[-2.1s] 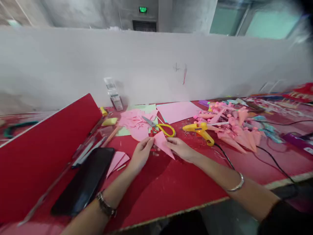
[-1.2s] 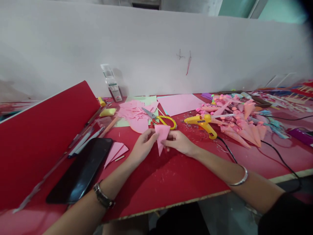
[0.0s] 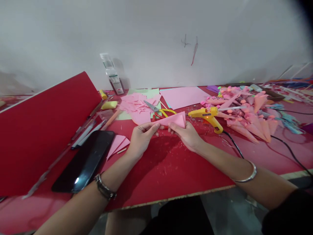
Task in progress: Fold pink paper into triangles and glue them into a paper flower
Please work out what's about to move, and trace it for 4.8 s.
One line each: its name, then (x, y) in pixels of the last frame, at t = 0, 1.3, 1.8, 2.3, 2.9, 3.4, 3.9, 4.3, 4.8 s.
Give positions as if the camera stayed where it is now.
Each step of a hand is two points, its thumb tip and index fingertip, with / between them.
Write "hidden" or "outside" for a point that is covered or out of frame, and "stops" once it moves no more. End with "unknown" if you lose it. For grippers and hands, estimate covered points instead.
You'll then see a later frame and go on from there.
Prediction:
folded pink paper triangle: (174, 120) (173, 121) (172, 122) (172, 122) (171, 125) (167, 130) (164, 131) stops
left hand: (161, 125)/(163, 126) (156, 123)/(158, 125) (155, 125)/(153, 126) (154, 126)/(150, 128) (163, 127)/(162, 132) (165, 129)/(164, 130) (165, 129)/(164, 130) (163, 129)/(163, 128) (161, 126)/(160, 132)
right hand: (169, 124)/(170, 127) (170, 124)/(169, 130) (170, 125)/(168, 130) (169, 126)/(168, 131) (168, 129)/(164, 128) (168, 130)/(167, 131) (167, 130)/(164, 133) (166, 130)/(162, 135) (164, 131)/(165, 140)

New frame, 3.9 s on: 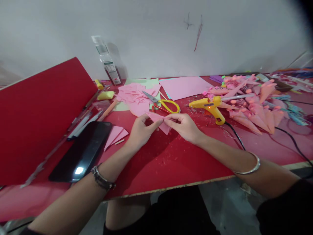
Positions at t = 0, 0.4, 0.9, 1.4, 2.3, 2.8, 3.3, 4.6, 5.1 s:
left hand: (164, 120)/(162, 121) (161, 119)/(162, 119) (159, 117)/(159, 122) (153, 113)/(153, 115) (151, 114)/(150, 116) (150, 113)/(148, 116) (144, 116)/(145, 118) (143, 109)/(144, 108) (136, 105)/(138, 117)
right hand: (165, 121)/(162, 124) (164, 121)/(161, 125) (162, 122)/(164, 131) (163, 121)/(165, 131) (164, 127)/(167, 134) (165, 126)/(169, 133) (165, 126)/(170, 132) stops

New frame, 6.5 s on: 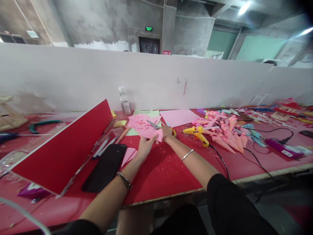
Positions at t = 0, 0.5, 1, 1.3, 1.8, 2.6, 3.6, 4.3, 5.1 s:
folded pink paper triangle: (154, 134) (150, 127) (136, 112) (136, 111) (147, 113) (151, 115) hidden (138, 147) (138, 147)
scissors with yellow and red handles: (160, 129) (173, 125) (168, 133) (164, 138) (169, 135) (171, 134) (173, 133) (171, 134) (169, 136)
left hand: (158, 135)/(157, 142) (153, 128)/(154, 138) (143, 114)/(145, 117) (143, 112)/(145, 115) (154, 113)/(155, 119) (158, 115)/(159, 115) unknown
right hand: (159, 132)/(160, 132) (168, 126)/(170, 132) unknown

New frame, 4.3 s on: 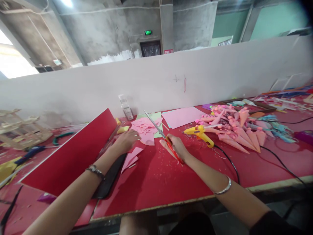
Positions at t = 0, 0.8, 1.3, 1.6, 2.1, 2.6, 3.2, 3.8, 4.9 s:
scissors with yellow and red handles: (165, 138) (168, 139) (174, 141) (173, 140) (176, 142) stops
fan-shaped pink paper piece: (148, 139) (147, 135) (145, 130) (148, 119) (159, 152) (166, 176) (166, 175) (166, 172) (166, 171)
left hand: (136, 141)/(142, 140) (153, 141)/(153, 136) (146, 131)/(146, 131) (149, 123)/(151, 123) (152, 155)/(154, 156) (155, 191)/(166, 177) (163, 191)/(167, 183) (161, 185)/(165, 184) (162, 182)/(162, 185)
right hand: (162, 141)/(169, 146) (166, 144)/(174, 141) (173, 142)/(176, 142) (173, 142)/(176, 142) (163, 158)/(154, 143) (176, 174)/(169, 174) (178, 183)/(174, 183) (179, 179)/(177, 181) (180, 177)/(178, 179)

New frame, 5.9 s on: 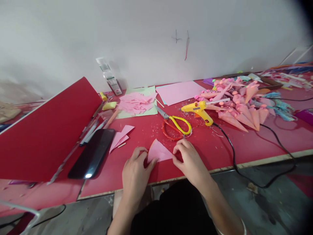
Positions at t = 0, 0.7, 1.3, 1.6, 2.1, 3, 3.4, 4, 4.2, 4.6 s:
fan-shaped pink paper piece: (158, 152) (157, 152) (159, 154) (158, 160) (163, 163) (162, 162) (161, 162) (159, 157) stops
left hand: (154, 158)/(149, 162) (150, 159)/(146, 155) (153, 175)/(160, 162) (159, 185)/(159, 161) (160, 180)/(159, 169) (150, 166)/(147, 171) (142, 165)/(150, 161) (158, 185)/(162, 168) (155, 183)/(161, 165) (152, 182)/(160, 163)
right hand: (177, 155)/(175, 156) (172, 168)/(161, 162) (170, 173)/(158, 167) (171, 184)/(160, 165) (166, 174)/(166, 175) (168, 161)/(172, 169) (168, 161)/(170, 168) (165, 157)/(167, 162) stops

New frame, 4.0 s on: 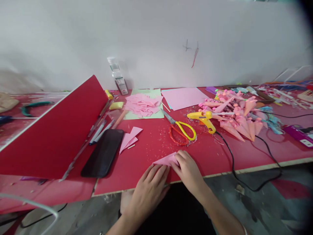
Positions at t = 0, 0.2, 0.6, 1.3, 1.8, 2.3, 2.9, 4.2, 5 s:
fan-shaped pink paper piece: (168, 160) (168, 159) (169, 159) (169, 159) (164, 158) (162, 158) (161, 158) (164, 166) (162, 162)
left hand: (167, 186)/(170, 170) (165, 184)/(170, 167) (161, 183)/(169, 166) (158, 184)/(163, 164) (151, 186)/(155, 162) (148, 185)/(150, 164) (141, 175)/(144, 165) (157, 189)/(165, 166) (154, 184)/(162, 163)
right hand: (173, 160)/(175, 165) (173, 160)/(176, 165) (173, 161)/(176, 164) (176, 162)/(172, 150) (173, 163)/(169, 158) (170, 161)/(170, 162) (169, 160)/(168, 162) (185, 144)/(182, 135) (178, 137)/(180, 133)

